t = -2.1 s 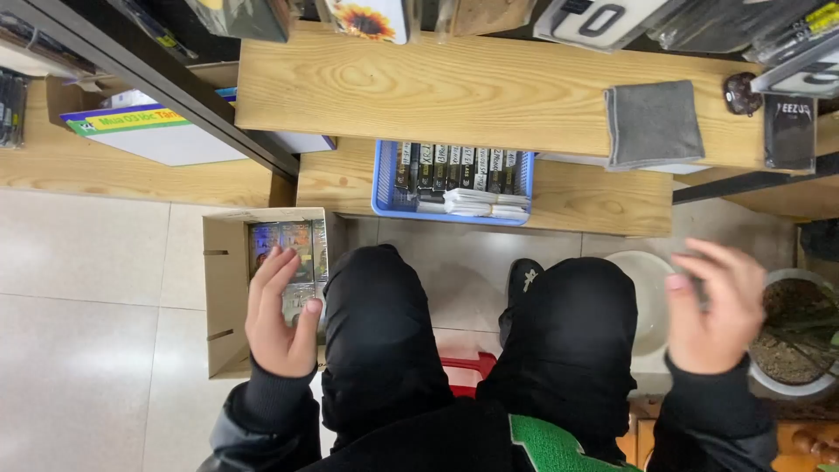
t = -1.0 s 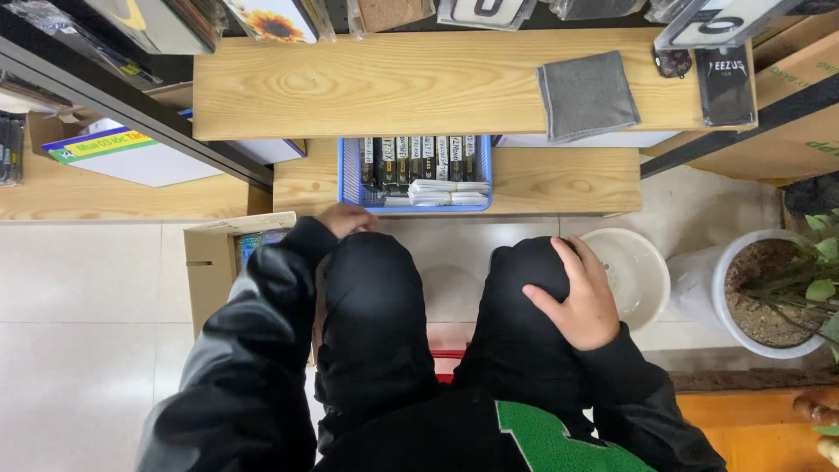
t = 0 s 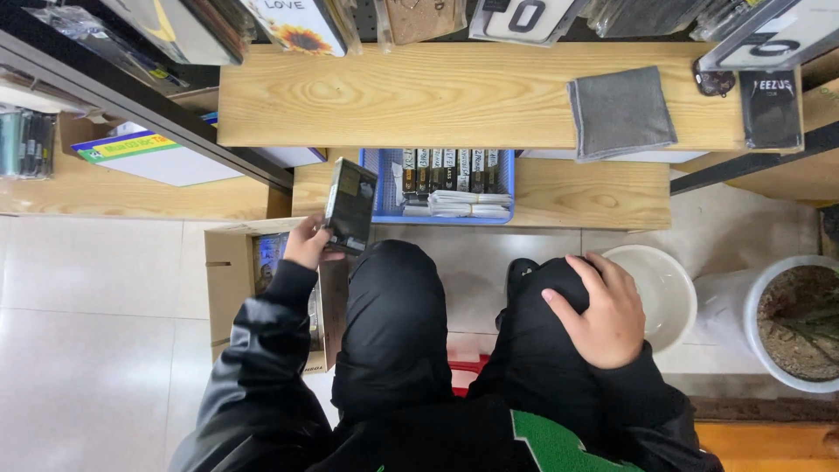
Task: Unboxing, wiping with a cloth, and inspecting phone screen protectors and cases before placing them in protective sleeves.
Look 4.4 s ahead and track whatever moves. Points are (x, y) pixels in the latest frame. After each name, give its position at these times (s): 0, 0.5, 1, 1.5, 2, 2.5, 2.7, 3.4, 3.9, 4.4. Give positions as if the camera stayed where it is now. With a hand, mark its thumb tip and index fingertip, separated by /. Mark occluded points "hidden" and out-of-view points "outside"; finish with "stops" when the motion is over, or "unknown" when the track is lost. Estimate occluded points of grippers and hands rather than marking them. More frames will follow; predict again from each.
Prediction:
shiny screen protector box: (350, 205) (380, 163) (483, 130) (424, 163) (374, 145) (372, 150) (376, 153) (441, 225) (435, 241) (437, 249)
gray cleaning cloth: (621, 113) (621, 113) (621, 113) (621, 113) (620, 117) (622, 134) (614, 136) (478, 203) (481, 217) (493, 220)
left hand: (331, 229)/(329, 218) (371, 246)/(345, 187) (479, 174)/(467, 152) (410, 147)/(431, 111) (333, 128)/(371, 88) (353, 154)/(339, 71) (362, 162)/(345, 79) (466, 261)/(460, 172) (467, 271)/(464, 206) (474, 268)/(472, 201)
right hand: (546, 291)/(569, 258) (493, 257)/(508, 191) (503, 136)/(498, 111) (477, 164)/(466, 175) (627, 132)/(629, 155) (639, 125)/(652, 123) (624, 124)/(643, 111) (477, 257)/(488, 241) (493, 284)/(464, 221) (504, 289)/(465, 230)

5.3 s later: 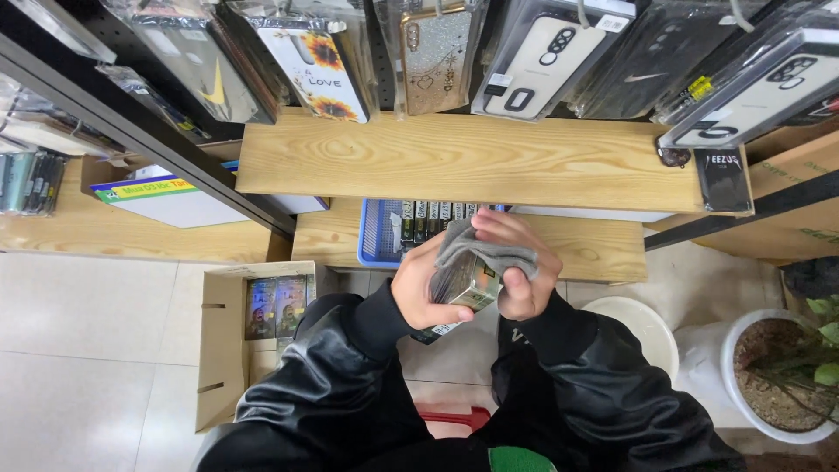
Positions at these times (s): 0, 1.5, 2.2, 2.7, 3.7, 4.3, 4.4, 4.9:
shiny screen protector box: (459, 286) (466, 272) (471, 267) (461, 267) (464, 270) (466, 274) (474, 275) (448, 257)
gray cleaning cloth: (486, 249) (489, 232) (499, 223) (480, 235) (484, 233) (484, 239) (490, 229) (472, 251)
left hand: (476, 315)/(483, 243) (483, 314)/(465, 227) (486, 311)/(471, 223) (482, 295)/(457, 212) (485, 299)/(464, 222) (484, 301)/(462, 223) (489, 308)/(470, 226) (467, 288)/(450, 200)
right hand: (512, 275)/(478, 235) (510, 266)/(479, 228) (523, 244)/(487, 219) (505, 265)/(475, 232) (503, 275)/(480, 232) (508, 275)/(477, 239) (518, 263)/(488, 227) (497, 323)/(466, 276)

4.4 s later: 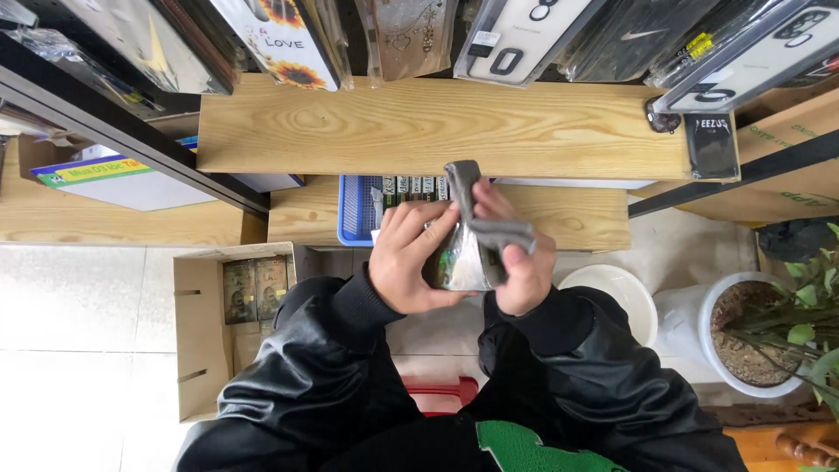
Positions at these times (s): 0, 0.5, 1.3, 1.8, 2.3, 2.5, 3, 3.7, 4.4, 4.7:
shiny screen protector box: (463, 258) (434, 240) (415, 237) (412, 218) (442, 273) (437, 254) (398, 218) (437, 275) (436, 257) (416, 236)
gray cleaning cloth: (481, 212) (463, 238) (482, 218) (417, 261) (458, 201) (493, 203) (412, 272) (463, 221) (492, 221) (479, 233)
left hand: (479, 292)/(457, 206) (456, 273)/(434, 177) (398, 217)/(422, 164) (378, 188)/(425, 184) (431, 226)/(456, 230) (409, 197)/(449, 215) (345, 186)/(397, 165) (429, 232)/(455, 254) (415, 229)/(442, 193) (404, 207)/(385, 161)
right hand: (510, 246)/(477, 206) (489, 310)/(454, 260) (501, 241)/(476, 194) (390, 329)/(381, 269) (461, 240)/(459, 179) (517, 201)/(490, 176) (392, 332)/(366, 288) (468, 249)/(458, 192) (496, 193)/(471, 178) (483, 194)/(462, 198)

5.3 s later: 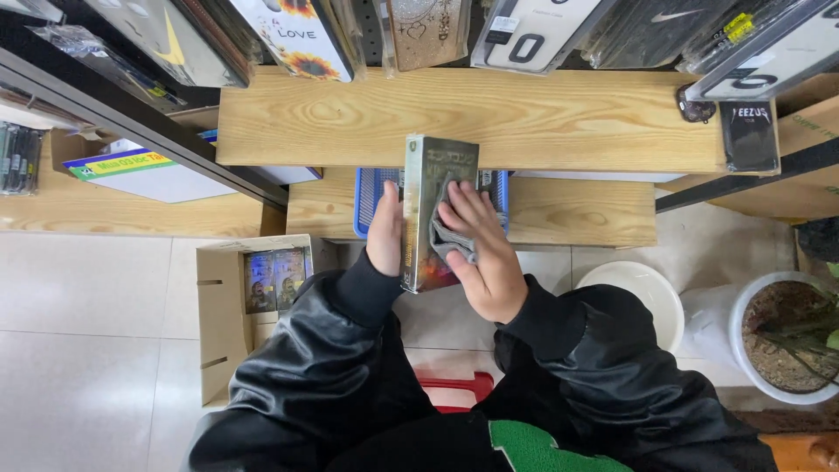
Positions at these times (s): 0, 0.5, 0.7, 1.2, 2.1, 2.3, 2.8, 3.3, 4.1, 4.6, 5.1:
shiny screen protector box: (435, 212) (430, 202) (450, 202) (471, 250) (447, 253) (443, 253) (434, 195) (447, 218) (452, 226) (347, 158) (399, 182)
gray cleaning cloth: (452, 228) (437, 251) (453, 240) (520, 191) (468, 195) (475, 198) (443, 220) (513, 185) (506, 189) (460, 268) (433, 286)
left hand: (389, 167)/(448, 174) (396, 179)/(454, 184) (413, 193)/(462, 198) (463, 228)/(491, 241) (434, 208)/(475, 225) (437, 214)/(468, 233) (403, 185)/(444, 186) (434, 211)/(450, 188) (451, 219)/(425, 161) (330, 155)/(316, 132) (394, 188)/(366, 155)
right hand: (449, 247)/(438, 206) (406, 309)/(384, 269) (420, 298)/(399, 251) (538, 181)/(525, 140) (444, 258)/(444, 191) (446, 260)/(451, 194) (425, 275)/(413, 220) (553, 188)/(533, 172) (509, 232)/(501, 164) (483, 269)/(449, 245) (441, 285)/(418, 270)

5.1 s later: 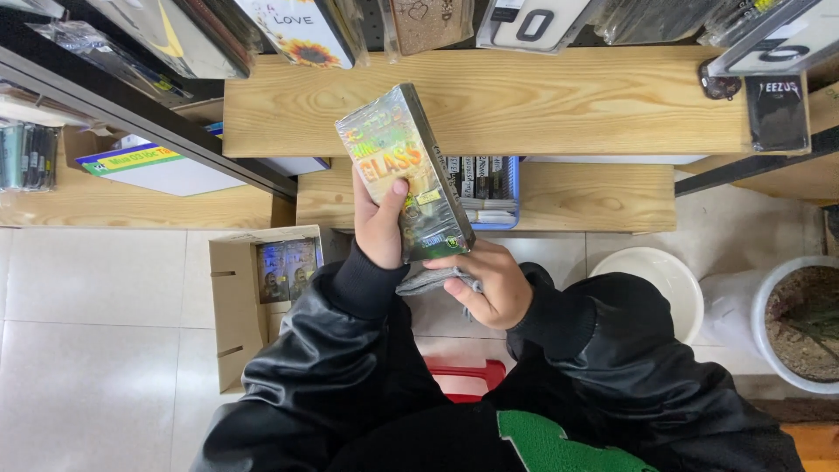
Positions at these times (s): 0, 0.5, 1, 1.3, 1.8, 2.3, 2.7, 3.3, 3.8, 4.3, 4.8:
shiny screen protector box: (405, 173) (402, 175) (403, 175) (351, 151) (453, 201) (356, 147) (418, 177) (416, 167) (464, 234) (383, 161) (453, 220)
gray cleaning cloth: (439, 279) (517, 185) (466, 208) (459, 237) (510, 188) (460, 241) (516, 189) (435, 238) (501, 163) (425, 244) (476, 187)
left hand: (400, 180)/(371, 146) (400, 182)/(347, 135) (400, 176)/(362, 140) (342, 153)/(312, 131) (455, 203)/(413, 153) (310, 152)/(330, 127) (398, 183)/(415, 147) (370, 176)/(435, 157) (458, 212)/(475, 176) (339, 167)/(368, 145) (454, 205)/(429, 147)
right hand: (447, 278)/(424, 264) (560, 157)/(559, 167) (464, 249)/(455, 186) (481, 229)/(441, 198) (505, 211)/(492, 147) (463, 246)/(444, 197) (562, 193)/(564, 183) (414, 320)/(391, 261) (474, 225)/(473, 153) (441, 299)/(402, 254) (487, 270)/(458, 181)

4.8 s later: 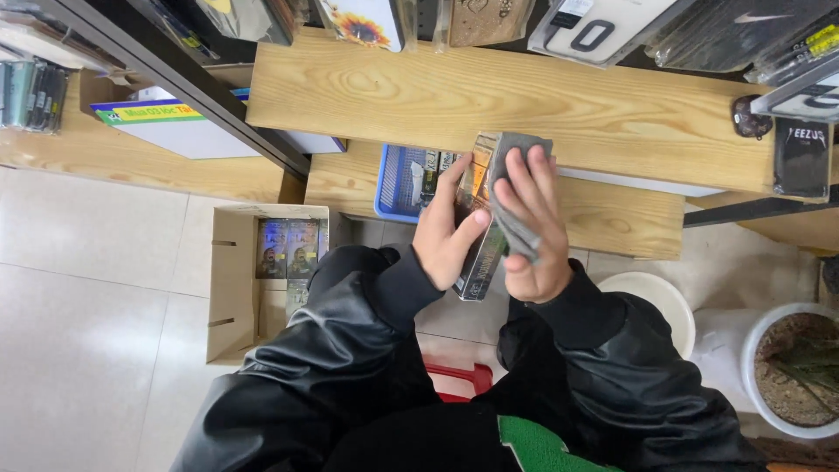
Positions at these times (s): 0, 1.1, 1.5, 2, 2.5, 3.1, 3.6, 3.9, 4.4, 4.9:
shiny screen protector box: (482, 220) (437, 163) (480, 202) (433, 157) (383, 139) (448, 199) (447, 202) (471, 244) (484, 253) (483, 249)
gray cleaning cloth: (518, 190) (456, 268) (540, 195) (449, 245) (453, 266) (523, 244) (542, 221) (553, 193) (553, 198) (554, 203)
left hand: (489, 205)/(468, 143) (411, 154)/(407, 132) (477, 185)/(452, 141) (413, 152)/(393, 128) (371, 133)/(373, 119) (497, 237)/(436, 132) (486, 246)/(441, 149) (477, 249)/(471, 196) (501, 256)/(487, 200) (466, 237)/(488, 201)
right hand: (517, 274)/(499, 181) (494, 323)/(436, 262) (581, 219)/(541, 150) (452, 298)/(429, 235) (477, 300)/(429, 256) (569, 193)/(524, 162) (587, 193)/(535, 155) (603, 177)/(541, 137) (600, 177)/(545, 141) (599, 177)/(539, 148)

